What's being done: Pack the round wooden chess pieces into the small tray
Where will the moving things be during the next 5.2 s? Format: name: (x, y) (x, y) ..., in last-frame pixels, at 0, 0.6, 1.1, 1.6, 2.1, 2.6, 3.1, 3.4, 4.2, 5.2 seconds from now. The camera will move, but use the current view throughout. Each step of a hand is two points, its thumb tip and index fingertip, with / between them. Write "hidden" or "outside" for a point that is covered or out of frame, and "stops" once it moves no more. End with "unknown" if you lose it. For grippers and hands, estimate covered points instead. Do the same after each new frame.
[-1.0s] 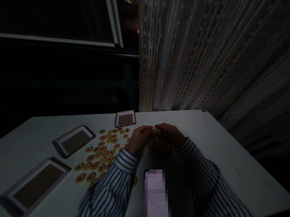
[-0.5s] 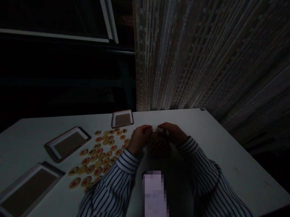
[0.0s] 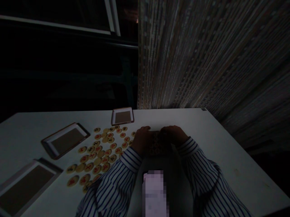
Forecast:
left hand: (151, 136)/(155, 132) (151, 137)/(156, 133) (152, 137)/(156, 134) (151, 137)/(155, 134) (151, 138)/(155, 134) (152, 137)/(155, 134) (148, 133)/(151, 127) (134, 130)/(136, 126) (66, 155)/(70, 151) (55, 162)/(60, 154)
right hand: (162, 135)/(161, 132) (162, 135)/(162, 135) (164, 135)/(164, 136) (164, 136)/(163, 136) (163, 136)/(162, 136) (163, 137)/(162, 136) (166, 127)/(165, 126) (166, 128)/(165, 128) (154, 127)/(152, 126) (140, 125)/(141, 125)

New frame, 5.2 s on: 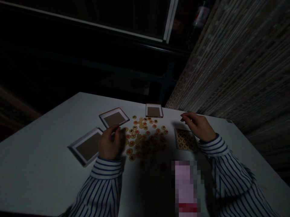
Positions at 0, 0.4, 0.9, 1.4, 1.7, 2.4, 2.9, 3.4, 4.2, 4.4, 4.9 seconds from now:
round wooden chess piece: hidden hidden hidden hidden hidden hidden hidden (149, 118) (150, 117) (149, 115) (156, 114)
left hand: (119, 130)/(119, 126) (120, 131)/(119, 126) (122, 130)/(121, 128) (125, 129)/(125, 127) (127, 127)/(126, 124) (131, 121)/(131, 118) (143, 120)/(144, 119) (146, 120)/(148, 119) (149, 118)/(149, 117) (150, 116)/(150, 114) (157, 117)/(157, 112)
right hand: (184, 117)/(181, 118) (184, 117)/(181, 116) (188, 117)/(184, 116) (189, 116)/(186, 115) (190, 115)/(186, 115) (174, 117)/(170, 116) (158, 118)/(154, 119) (155, 119)/(150, 118) (154, 117)/(149, 118) (155, 115)/(151, 115) (158, 114)/(157, 114)

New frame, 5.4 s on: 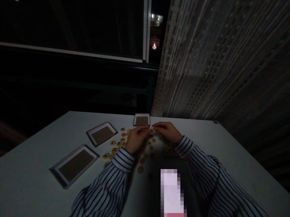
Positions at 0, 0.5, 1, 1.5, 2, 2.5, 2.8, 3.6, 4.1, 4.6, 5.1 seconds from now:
round wooden chess piece: (152, 129) (166, 137) (175, 135) (180, 135) (180, 137) hidden hidden hidden hidden hidden hidden
left hand: (152, 130)/(150, 128) (166, 136)/(165, 134) (175, 136)/(174, 133) (169, 132)/(167, 131) (164, 135)/(162, 133) (164, 135)/(163, 133) stops
right hand: (154, 129)/(151, 128) (168, 136)/(165, 134) (175, 139)/(172, 133) (180, 137)/(179, 133) (180, 140)/(178, 136) (180, 140)/(177, 137) (181, 140)/(177, 137) (181, 140)/(178, 138) (181, 140)/(179, 138) stops

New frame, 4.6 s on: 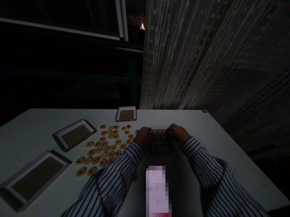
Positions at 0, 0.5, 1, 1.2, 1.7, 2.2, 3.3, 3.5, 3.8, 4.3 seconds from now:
left hand: (151, 133)/(151, 129) (151, 133)/(151, 129) (151, 133)/(151, 129) (151, 133)/(150, 129) (151, 133)/(150, 129) (151, 133)/(151, 129) (150, 133)/(150, 130) (149, 133)/(150, 130) (143, 132)/(143, 128) (109, 154)/(110, 147)
right hand: (169, 133)/(167, 132) (169, 136)/(168, 133) (169, 138)/(169, 136) (169, 138)/(169, 136) (170, 138)/(170, 136) (170, 143)/(170, 140) (170, 147)/(170, 146) (170, 147)/(170, 146) (177, 139)/(174, 137) (174, 155)/(170, 152)

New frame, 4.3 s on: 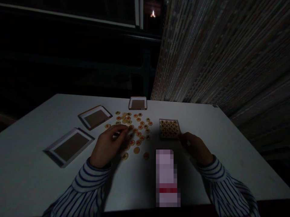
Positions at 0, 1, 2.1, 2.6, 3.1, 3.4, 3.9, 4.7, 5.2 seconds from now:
round wooden chess piece: (146, 156) hidden hidden hidden (183, 134) (182, 134) (182, 134) hidden hidden
left hand: (127, 132)/(127, 128) (146, 156)/(146, 153) (165, 139)/(166, 135) (174, 134)/(175, 132) (164, 135)/(164, 132) (163, 135)/(164, 133) (163, 135)/(165, 134) (163, 135)/(164, 133) (163, 140)/(166, 138)
right hand: (182, 140)/(178, 138) (151, 156)/(150, 155) (169, 140)/(165, 135) (176, 138)/(173, 132) (181, 136)/(180, 132) (180, 136)/(179, 133) (180, 135)/(179, 132) (180, 136)/(179, 134) (182, 136)/(181, 134)

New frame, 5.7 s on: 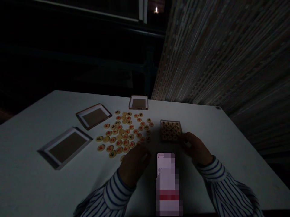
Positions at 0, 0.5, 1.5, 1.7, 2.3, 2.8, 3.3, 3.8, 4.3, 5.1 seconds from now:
round wooden chess piece: (148, 140) (148, 140) (135, 140) (136, 139) (151, 137) (162, 137) (173, 137) (177, 135) hidden hidden
left hand: (148, 154)/(150, 154) (131, 149)/(132, 144) (129, 147)/(130, 142) (134, 145)/(136, 140) (149, 139)/(152, 135) (160, 138)/(159, 137) (164, 138)/(165, 138) (161, 139)/(162, 137) stops
right hand: (182, 142)/(179, 141) (164, 144)/(160, 141) (138, 145)/(140, 142) (139, 144)/(140, 141) (153, 144)/(151, 140) (162, 145)/(160, 138) (174, 141)/(171, 137) (178, 138)/(177, 136) unknown

